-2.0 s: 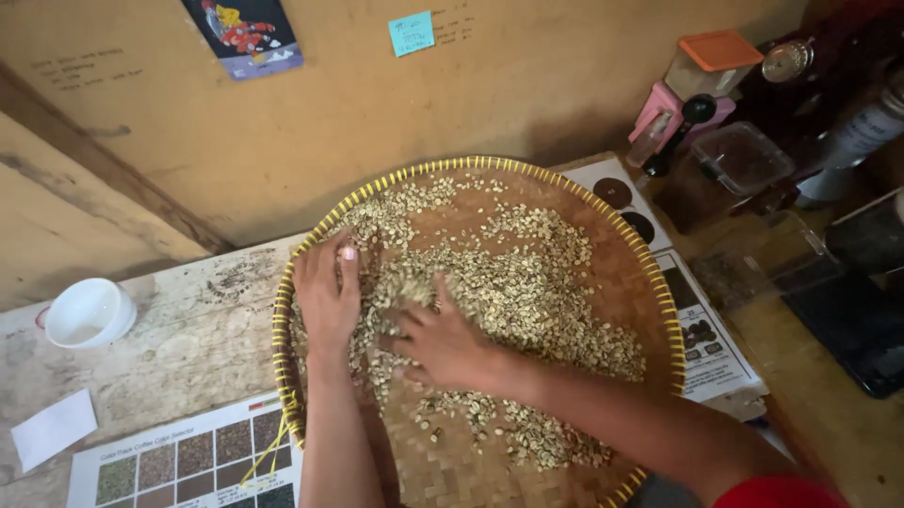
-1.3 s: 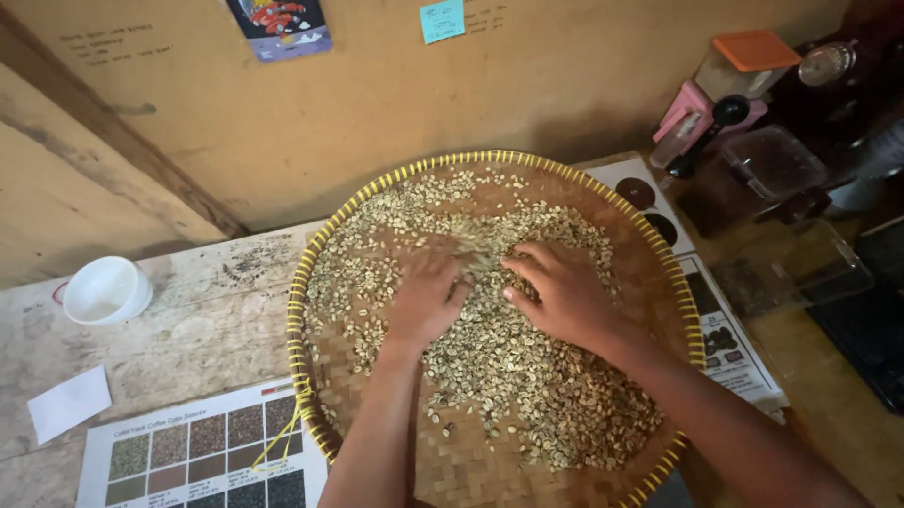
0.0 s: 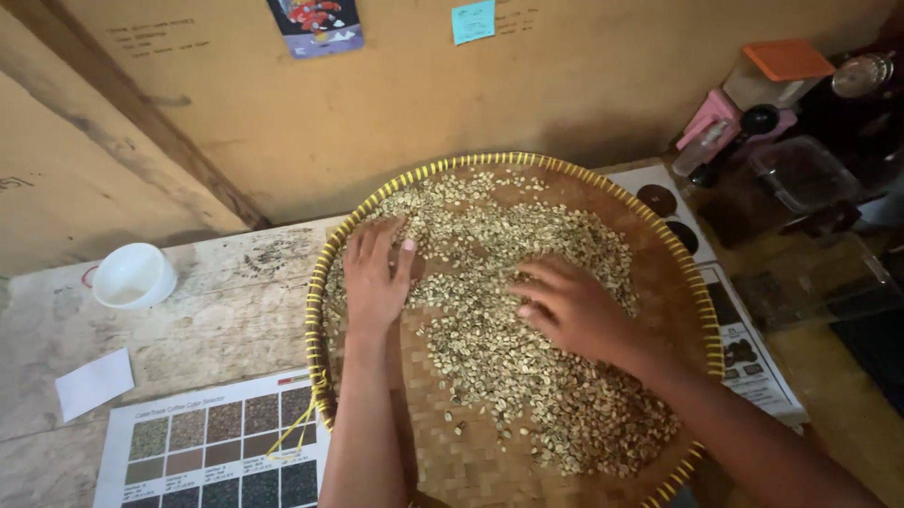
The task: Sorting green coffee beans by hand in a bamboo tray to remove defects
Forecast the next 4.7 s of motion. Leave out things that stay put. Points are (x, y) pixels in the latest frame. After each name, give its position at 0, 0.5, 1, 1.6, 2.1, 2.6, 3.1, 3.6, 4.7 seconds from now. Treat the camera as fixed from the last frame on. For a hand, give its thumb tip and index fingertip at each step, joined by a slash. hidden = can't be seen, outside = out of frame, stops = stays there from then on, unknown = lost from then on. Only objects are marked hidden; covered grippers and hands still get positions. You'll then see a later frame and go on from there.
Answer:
pile of green coffee beans: (516, 303) (531, 297) (534, 299) (533, 299) (535, 298) (532, 298) (534, 301) (539, 315) (530, 300)
left hand: (411, 242)/(405, 221) (429, 245)/(427, 222) (427, 243)/(423, 221) (427, 242)/(423, 219) (424, 240)/(423, 218) (423, 239)/(421, 217) (425, 241)/(425, 220) (430, 242)/(430, 225) (419, 242)/(419, 218)
right hand: (523, 308)/(509, 289) (521, 398)/(510, 400) (506, 419)/(502, 415) (501, 429)/(502, 404) (473, 430)/(465, 415) (477, 434)/(467, 426) (500, 428)/(477, 424) (863, 298)/(848, 287) (525, 426)/(504, 419)

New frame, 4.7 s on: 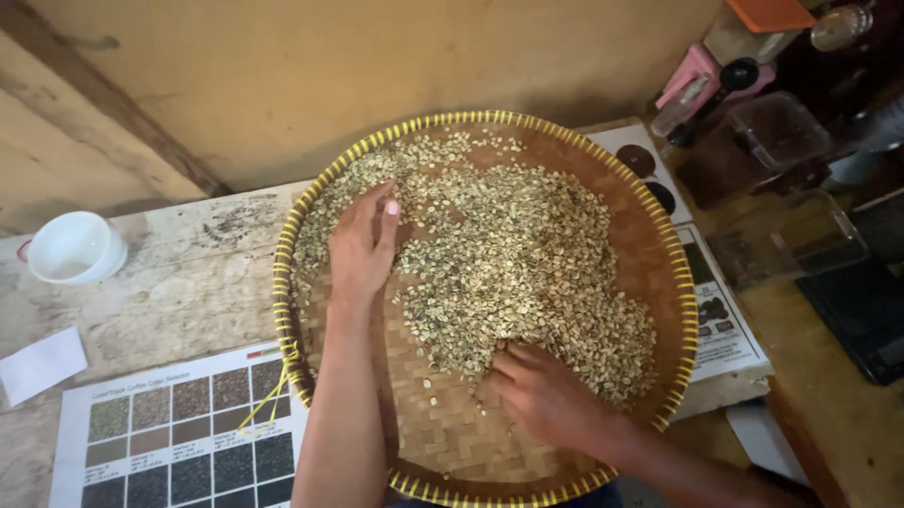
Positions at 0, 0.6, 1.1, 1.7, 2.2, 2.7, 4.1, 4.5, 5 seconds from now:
left hand: (391, 205)/(391, 181) (394, 202)/(394, 182) (395, 202)/(393, 181) (397, 203)/(398, 182) (396, 203)/(396, 182) (395, 203)/(395, 180) (394, 209)/(394, 189) (383, 206)/(384, 184) (330, 201)/(328, 177)
right hand: (505, 391)/(484, 385) (463, 371)/(444, 366) (454, 361)/(444, 361) (473, 337)/(471, 347) (438, 354)/(435, 357) (453, 355)/(436, 352) (554, 359)/(546, 356) (496, 345)/(463, 333) (399, 352)/(373, 300)

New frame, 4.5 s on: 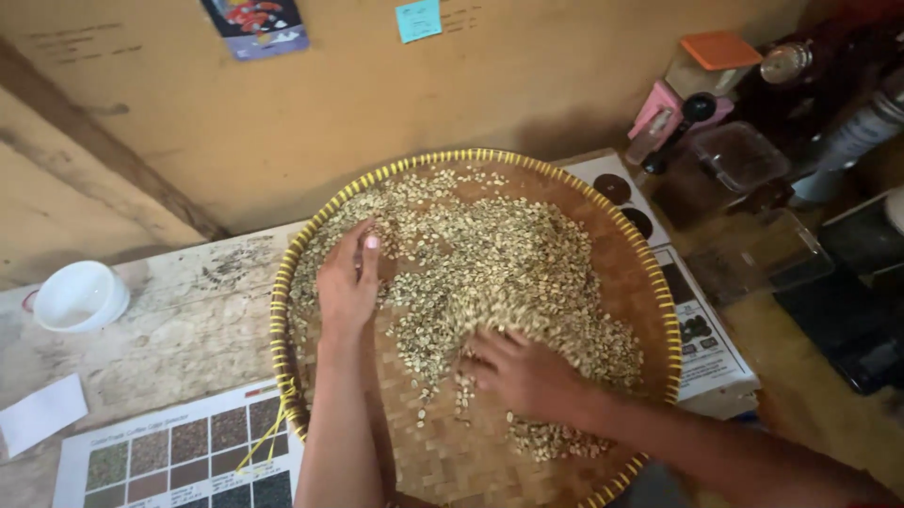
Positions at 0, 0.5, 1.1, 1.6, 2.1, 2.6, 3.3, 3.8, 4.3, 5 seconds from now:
pile of green coffee beans: (494, 296) (501, 288) (504, 280) (509, 292) (511, 278) (505, 302) (501, 305) (502, 305) (488, 300) (489, 291)
left hand: (370, 242)/(371, 221) (321, 240)/(318, 217) (226, 270)/(244, 228) (248, 259)/(267, 224) (252, 263)/(269, 230) (292, 248)/(305, 222) (386, 243)/(388, 222) (549, 333)/(542, 309) (472, 277)/(473, 261) (445, 257)/(440, 238)
right hand: (486, 370)/(454, 360) (392, 382)/(365, 332) (308, 334)/(302, 294) (422, 258)/(451, 230) (318, 329)/(318, 303) (456, 289)/(458, 265) (466, 298)/(453, 280) (590, 355)/(589, 290) (532, 331)/(496, 288) (514, 368)/(498, 337)

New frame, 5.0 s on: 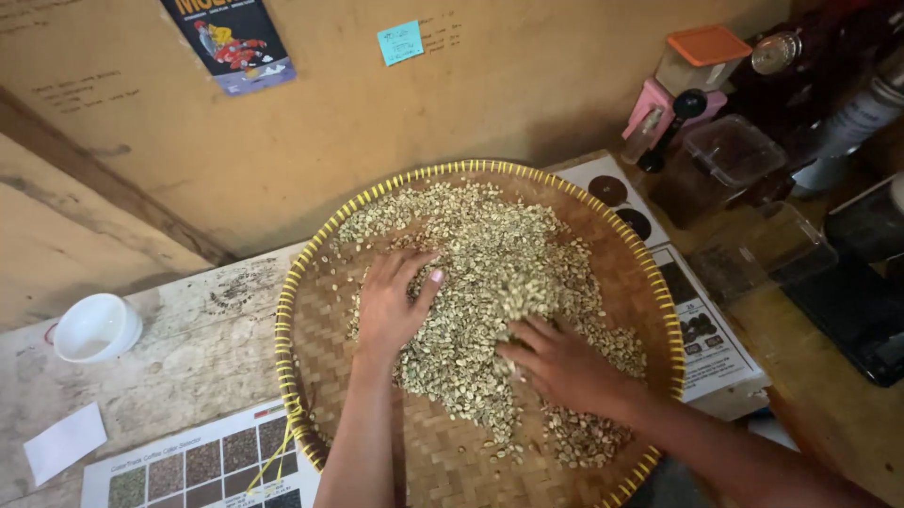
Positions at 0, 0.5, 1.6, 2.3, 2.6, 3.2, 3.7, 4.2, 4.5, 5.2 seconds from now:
left hand: (440, 273)/(435, 253) (423, 266)/(419, 248) (417, 263)/(413, 248) stops
right hand: (517, 379)/(499, 349) (504, 375)/(491, 368) (502, 447)/(487, 441) (484, 403)/(470, 397) (468, 448)/(452, 438) (513, 445)/(499, 443) (516, 249)/(513, 244) (503, 250)/(498, 245) (500, 246)/(488, 240) (537, 237)/(534, 238)

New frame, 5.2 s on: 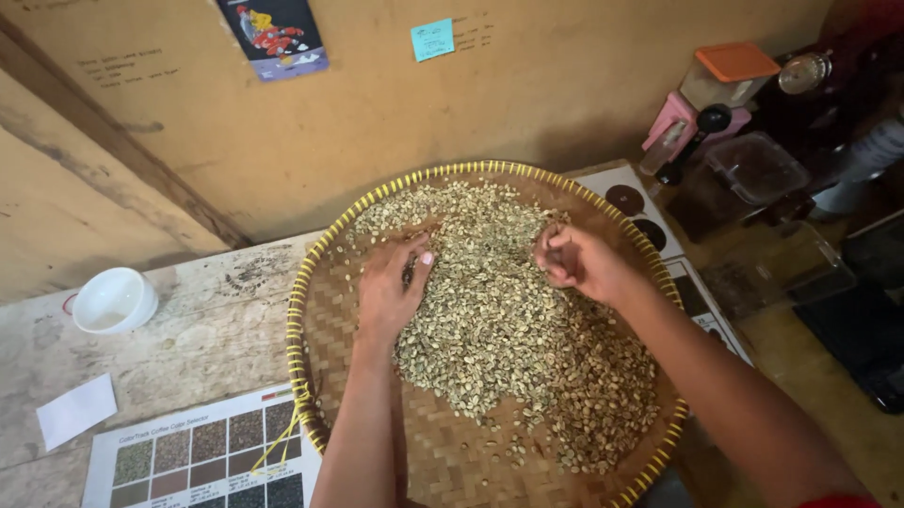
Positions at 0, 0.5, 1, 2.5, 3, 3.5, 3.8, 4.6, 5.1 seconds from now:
pile of green coffee beans: (508, 313) (508, 313) (508, 313) (496, 291) (503, 292) (498, 303) (492, 303) (482, 322) (492, 322)
left hand: (427, 255)/(426, 239) (431, 260)/(430, 239) (424, 257)/(422, 241) (386, 248)/(384, 231) (395, 252)/(391, 233) (471, 281)/(460, 267) (441, 262)/(440, 248) (383, 243)/(388, 230) (401, 250)/(400, 232)
right hand: (552, 240)/(548, 241) (795, 246)/(796, 243) (531, 448)/(502, 422) (529, 422)/(541, 427) (592, 485)/(578, 495) (548, 291)/(552, 246) (524, 293)/(517, 266) (464, 339)/(446, 327) (492, 377)/(475, 354)

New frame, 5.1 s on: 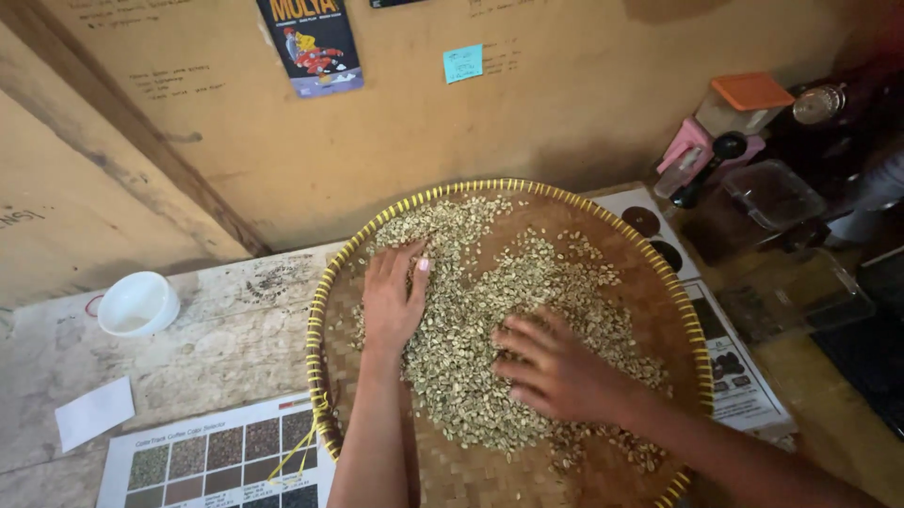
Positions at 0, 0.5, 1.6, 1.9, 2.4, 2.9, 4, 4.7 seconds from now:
pile of green coffee beans: (511, 336) (524, 319) (515, 316) (510, 318) (515, 318) (514, 317) (515, 319) (510, 340)
left hand: (423, 262)/(422, 244) (429, 264)/(429, 246) (380, 256)/(387, 240) (379, 258)/(384, 240) (381, 251)/(387, 242) (378, 250)/(385, 237) (378, 257)/(384, 237) (384, 260)/(387, 242)
right hand: (510, 391)/(493, 367) (485, 437)/(465, 417) (442, 414)/(438, 411) (431, 401)/(426, 390) (421, 390)/(420, 385) (423, 394)/(421, 387) (444, 377)/(421, 381) (807, 302)/(791, 278)

